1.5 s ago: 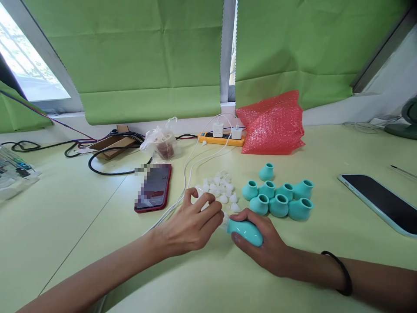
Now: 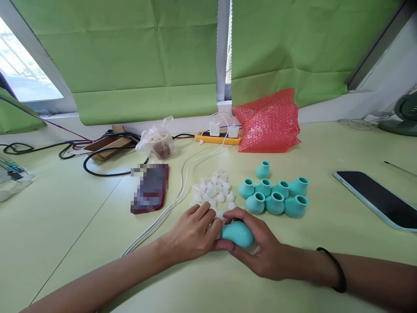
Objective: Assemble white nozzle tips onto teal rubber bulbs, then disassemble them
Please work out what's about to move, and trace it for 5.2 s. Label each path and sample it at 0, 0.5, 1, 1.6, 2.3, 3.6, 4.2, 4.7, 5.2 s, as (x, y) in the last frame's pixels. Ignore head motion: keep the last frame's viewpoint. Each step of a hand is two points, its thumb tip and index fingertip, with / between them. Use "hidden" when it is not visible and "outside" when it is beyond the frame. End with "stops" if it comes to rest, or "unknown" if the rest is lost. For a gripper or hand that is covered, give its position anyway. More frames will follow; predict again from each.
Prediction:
teal rubber bulb: (237, 233) (239, 247) (247, 222) (242, 159) (240, 175) stops
white nozzle tip: hidden hidden hidden hidden hidden (213, 224) (223, 229) (224, 255) (241, 261)
white nozzle tip: hidden hidden hidden hidden hidden (222, 214) (230, 219) (238, 224) (238, 224)
left hand: (233, 242)/(215, 232) (228, 230)/(211, 251) (224, 223)/(218, 217) (223, 230)/(237, 211) (227, 210)/(231, 186) (203, 203)/(212, 196) (203, 210)/(209, 208) (204, 204)/(207, 204) (221, 239)/(219, 243)
right hand: (230, 246)/(226, 221) (227, 255)/(227, 249) (238, 232)/(234, 212) (242, 161)/(242, 154) (226, 217)/(215, 195) (226, 228)/(210, 222) (226, 237)/(221, 232) (226, 266)/(224, 255) (239, 252)/(238, 256)

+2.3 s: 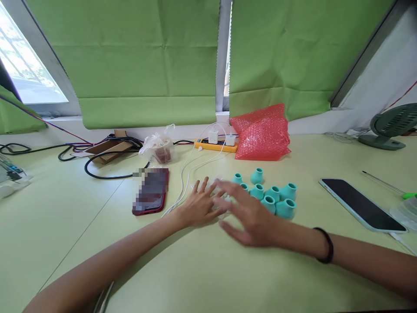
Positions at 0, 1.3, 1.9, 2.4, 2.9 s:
white nozzle tip: hidden (212, 224) (221, 228) (222, 251) (237, 255)
white nozzle tip: hidden (220, 215) (228, 219) (235, 223) (235, 223)
left hand: (224, 212)/(228, 189) (202, 204)/(211, 199) (202, 211)/(208, 210) (204, 206)/(206, 206) (219, 237)/(217, 241)
right hand: (224, 215)/(215, 196) (223, 228)/(209, 222) (224, 234)/(219, 229) (223, 260)/(222, 252) (235, 246)/(234, 251)

